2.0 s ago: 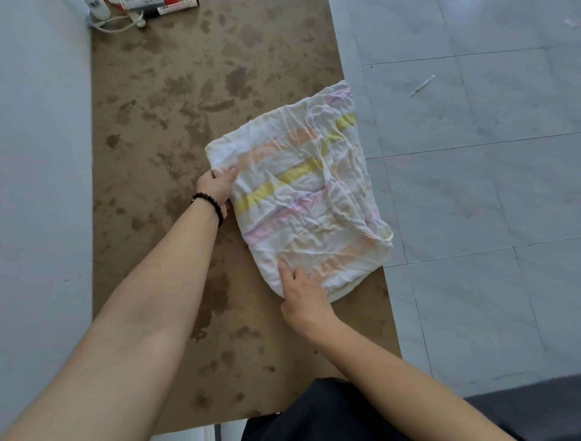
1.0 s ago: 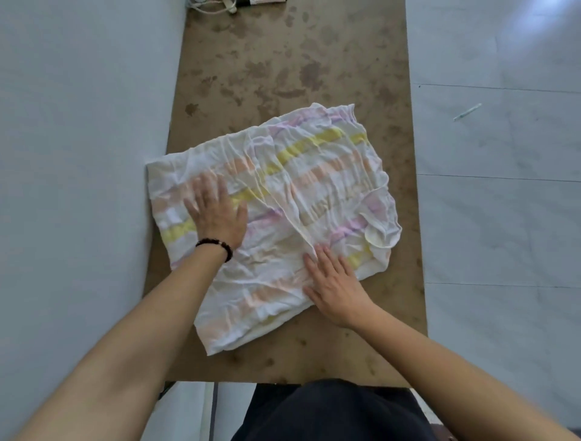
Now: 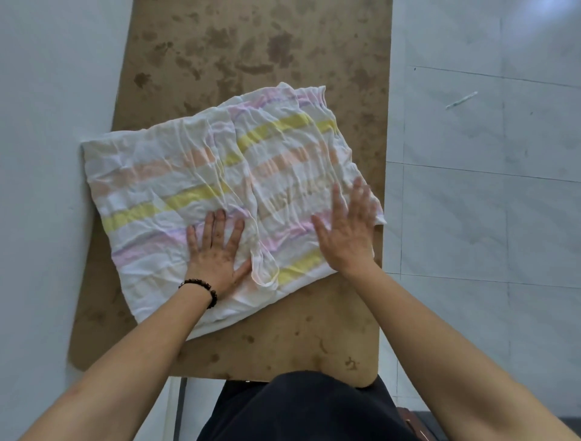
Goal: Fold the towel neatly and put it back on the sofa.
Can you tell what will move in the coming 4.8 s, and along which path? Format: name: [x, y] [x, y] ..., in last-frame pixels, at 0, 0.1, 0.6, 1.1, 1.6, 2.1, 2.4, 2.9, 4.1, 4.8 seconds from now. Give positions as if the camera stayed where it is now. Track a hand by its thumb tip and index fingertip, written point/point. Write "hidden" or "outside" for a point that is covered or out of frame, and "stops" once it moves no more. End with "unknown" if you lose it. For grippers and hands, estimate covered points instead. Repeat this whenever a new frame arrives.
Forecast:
white towel with pastel stripes: [231, 202] [233, 204] [242, 210] [240, 208] [240, 208] [276, 204] [325, 192] [309, 187] [289, 330] [290, 286]
left hand: [252, 257]/[236, 218] [253, 257]/[236, 219] [198, 231]/[180, 203] [118, 268]/[91, 252] [124, 163]/[105, 173] [187, 66]/[182, 72] [354, 57]/[306, 70] [310, 230]/[293, 249] [236, 380]/[237, 368] [230, 252]/[243, 252]
right hand: [314, 215]/[339, 182] [295, 221]/[305, 184] [271, 246]/[274, 213] [184, 336]/[169, 324] [178, 329]/[163, 304] [310, 271]/[304, 262] [386, 247]/[383, 238] [361, 216]/[376, 192] [319, 379]/[314, 362] [349, 265]/[332, 260]

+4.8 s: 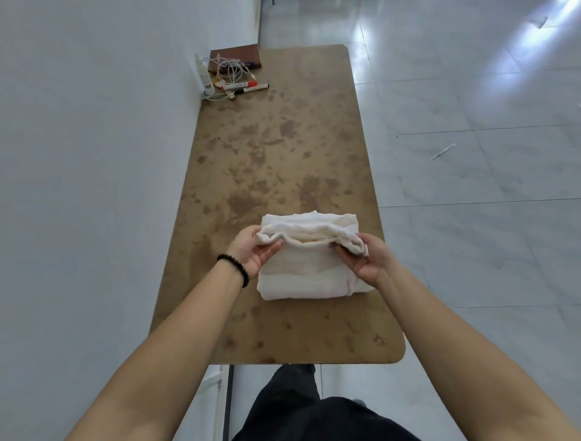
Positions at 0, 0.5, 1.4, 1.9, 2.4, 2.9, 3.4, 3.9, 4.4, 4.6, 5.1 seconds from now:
white towel with pastel stripes: [310, 257] [308, 248] [310, 253] [484, 311] outside outside outside outside hidden hidden outside
left hand: [267, 229]/[275, 234] [293, 253]/[287, 234] [322, 230]/[303, 231] [472, 268]/[451, 254] outside outside outside outside unknown
right hand: [351, 236]/[340, 241] [319, 255]/[327, 233] [315, 260]/[323, 270] [547, 326]/[544, 333] outside outside unknown

